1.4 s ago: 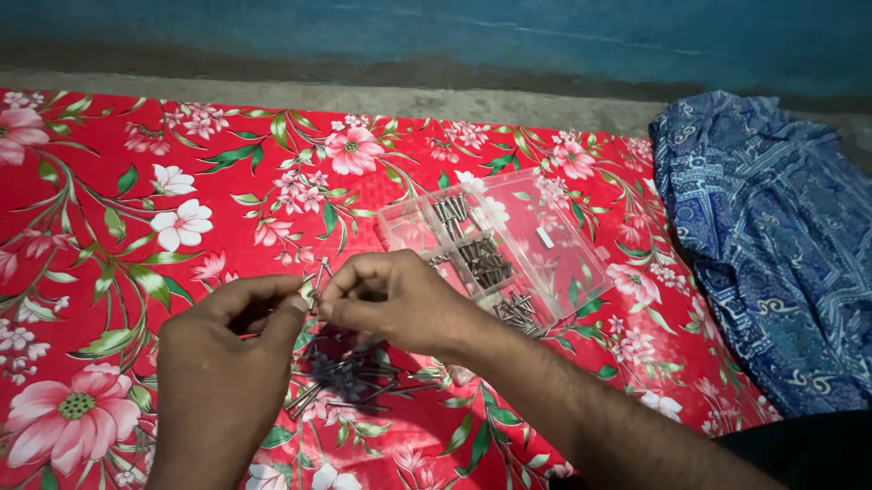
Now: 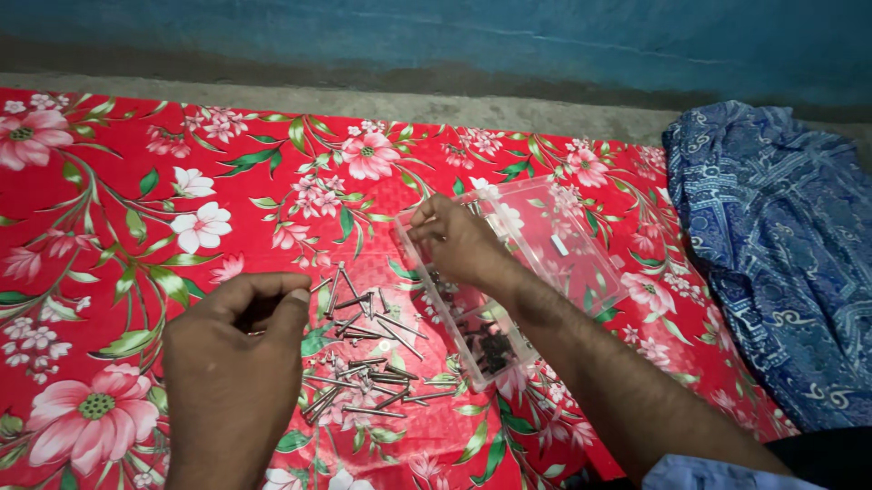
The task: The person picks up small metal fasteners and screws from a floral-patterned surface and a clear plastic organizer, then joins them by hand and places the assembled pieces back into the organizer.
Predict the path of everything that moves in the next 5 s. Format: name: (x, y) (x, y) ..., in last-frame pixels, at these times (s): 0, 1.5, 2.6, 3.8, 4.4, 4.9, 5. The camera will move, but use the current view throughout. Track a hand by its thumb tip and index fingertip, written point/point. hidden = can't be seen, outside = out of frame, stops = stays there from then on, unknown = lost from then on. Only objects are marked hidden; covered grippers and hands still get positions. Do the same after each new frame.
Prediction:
silver metal nail: hidden hidden (332, 308) (353, 306) (346, 299) stops
left hand: (299, 293)/(303, 286) (314, 312)/(303, 284) (319, 303)/(320, 288) (360, 341)/(340, 272) (356, 329)/(326, 273) stops
right hand: (425, 239)/(417, 223) (357, 313)/(349, 306) (352, 311)/(347, 320) (355, 297)/(356, 301) (358, 287)/(349, 290) (351, 299)/(343, 270) (351, 297)/(339, 271)

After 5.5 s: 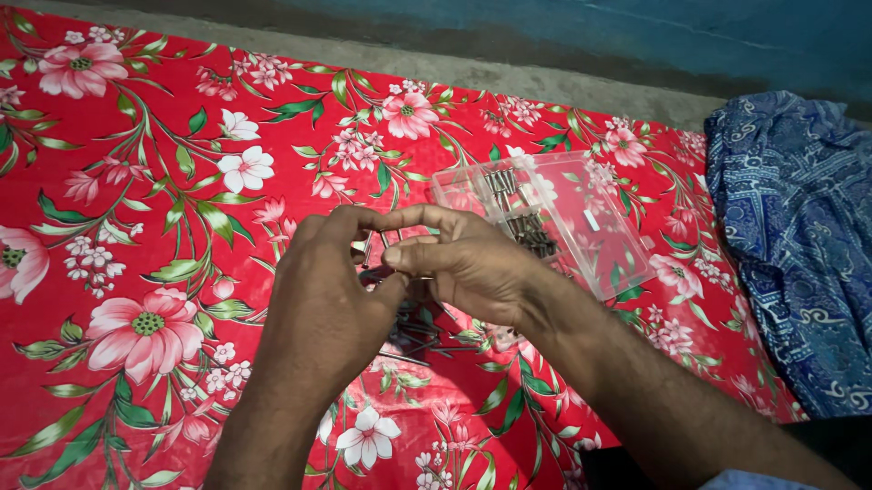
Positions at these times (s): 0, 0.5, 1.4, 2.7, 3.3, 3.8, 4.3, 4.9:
left hand: (401, 279)/(379, 216) (394, 280)/(370, 216) (382, 258)/(366, 245) (374, 265)/(366, 261) (385, 260)/(371, 257) (381, 261)/(368, 253) (375, 267)/(369, 255) (362, 258)/(355, 257)
right hand: (396, 250)/(381, 224) (399, 250)/(377, 226) (406, 247)/(393, 241) (471, 188)/(478, 187) (457, 196)/(458, 190) (451, 201)/(464, 190) (459, 195)/(455, 185) (468, 179)/(459, 164)

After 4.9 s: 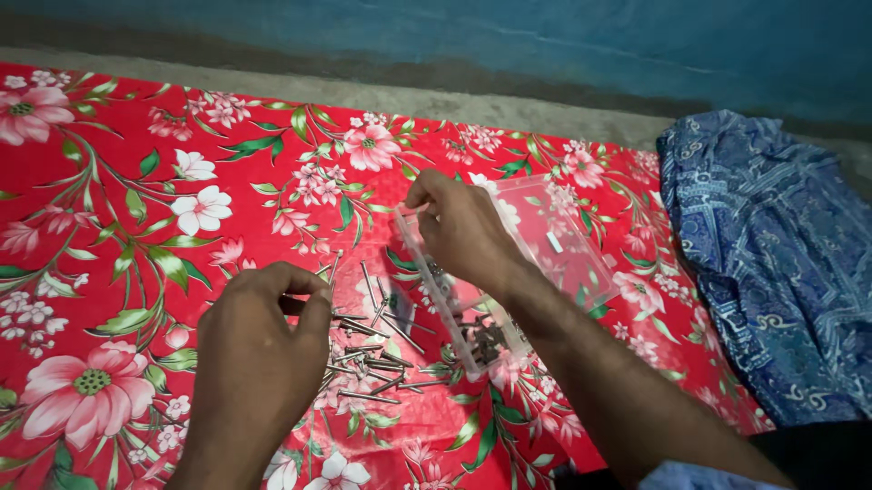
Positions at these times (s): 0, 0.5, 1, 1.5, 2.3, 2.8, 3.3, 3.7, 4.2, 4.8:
silver metal nail: hidden hidden hidden (347, 313) (334, 302) (357, 289) (355, 296) (345, 286) (343, 289) (359, 287)
left hand: (319, 296)/(312, 295) (324, 301)/(312, 299) (329, 305)/(320, 306) (330, 309)/(324, 286) (327, 303)/(322, 287) (352, 326)/(328, 247) (368, 329)/(337, 259) (357, 318)/(328, 261) (362, 313)/(320, 262) (356, 295)/(354, 283)
right hand: (427, 211)/(417, 196) (378, 358)/(373, 342) (398, 377)/(383, 368) (364, 327)/(348, 305) (358, 303)/(340, 287) (352, 283)/(347, 291) (345, 284)/(346, 296) (353, 289)/(336, 288) (354, 290)/(340, 288) (359, 298)/(355, 283)

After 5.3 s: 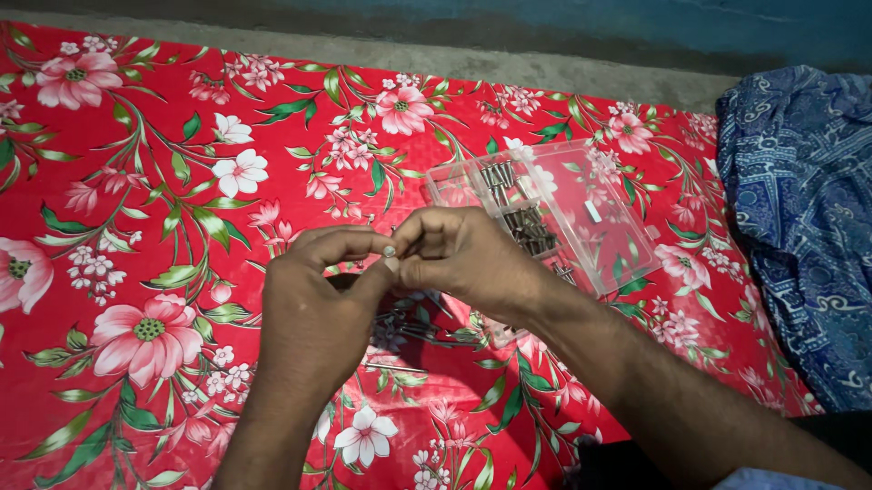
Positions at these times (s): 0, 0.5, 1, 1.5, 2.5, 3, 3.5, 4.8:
silver metal nail: (390, 252) (391, 256) (388, 255) (392, 249) (403, 266) (381, 252) (396, 260) (385, 255)
left hand: (389, 264)/(385, 247) (390, 267)/(385, 249) (382, 266)/(380, 248) (372, 263)/(367, 247) (395, 276)/(394, 274) (373, 255)/(369, 237) (397, 285)/(385, 232) (396, 290)/(380, 220)
right hand: (397, 268)/(392, 260) (397, 267)/(386, 262) (400, 268)/(400, 259) (409, 256)/(403, 241) (401, 249)/(404, 245) (402, 255)/(399, 257) (403, 256)/(397, 267) (397, 260)/(394, 266)

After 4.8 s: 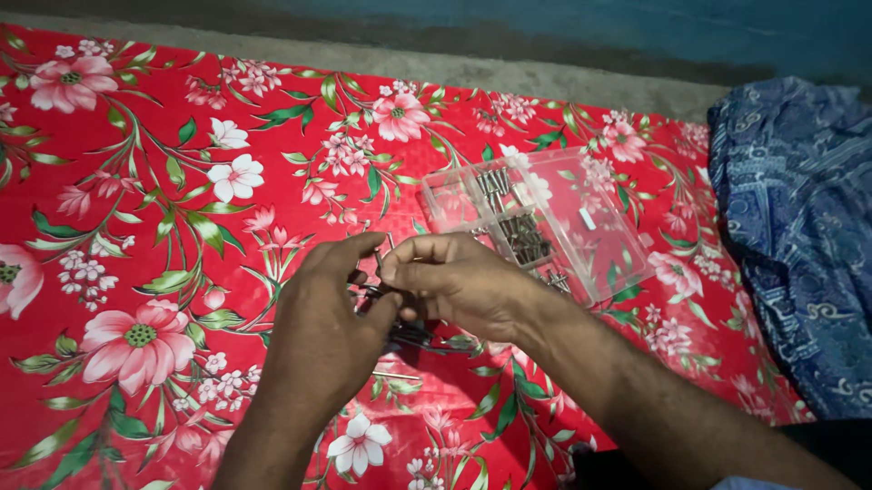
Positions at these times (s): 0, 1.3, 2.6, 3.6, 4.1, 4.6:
silver metal nail: (380, 265) (447, 195) hidden hidden hidden hidden
silver metal nail: hidden hidden hidden hidden (385, 297) (392, 274)
left hand: (391, 301)/(375, 231) (362, 269)/(361, 238) (362, 277)/(352, 252) (361, 280)/(358, 257) (364, 286)/(363, 258) (404, 315)/(375, 235)
right hand: (392, 270)/(389, 276) (451, 207)/(451, 196) (428, 329)/(414, 313) (430, 332)/(416, 320) (404, 316)/(400, 309) (404, 261)/(400, 241)

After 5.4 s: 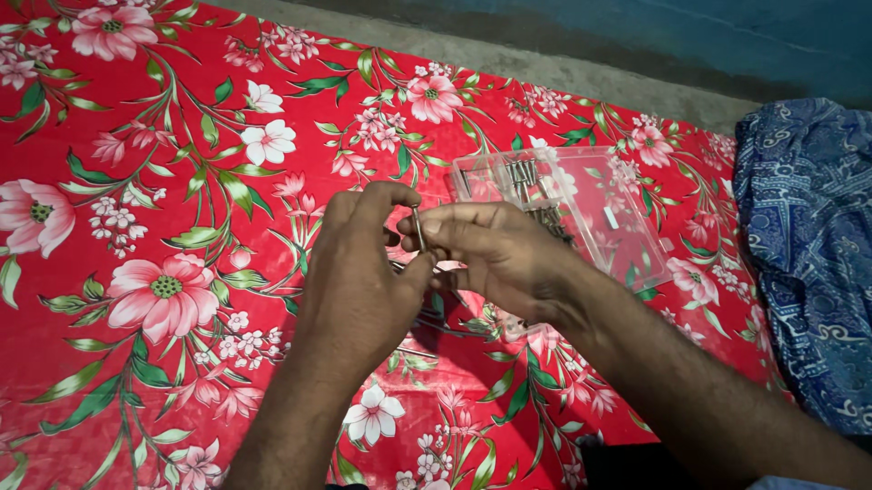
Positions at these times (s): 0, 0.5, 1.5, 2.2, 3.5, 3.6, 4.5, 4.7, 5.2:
silver metal nail: (418, 229) (423, 228) (422, 222) (423, 225) (434, 236) (434, 229) (443, 230) (443, 232) (434, 237)
left hand: (427, 259)/(410, 198) (434, 254)/(410, 199) (418, 228)/(407, 222) (419, 221)/(418, 214) (393, 232)/(423, 221) (387, 240)/(422, 221) (442, 257)/(432, 195) (445, 259)/(432, 199) (445, 267)/(423, 201)
right hand: (437, 226)/(416, 228) (435, 229)/(425, 233) (433, 246)/(420, 234) (431, 241)/(421, 237) (432, 249)/(429, 239) (430, 250)/(428, 244) (459, 228)/(439, 230) (453, 227)/(435, 234) (444, 229)/(435, 241)

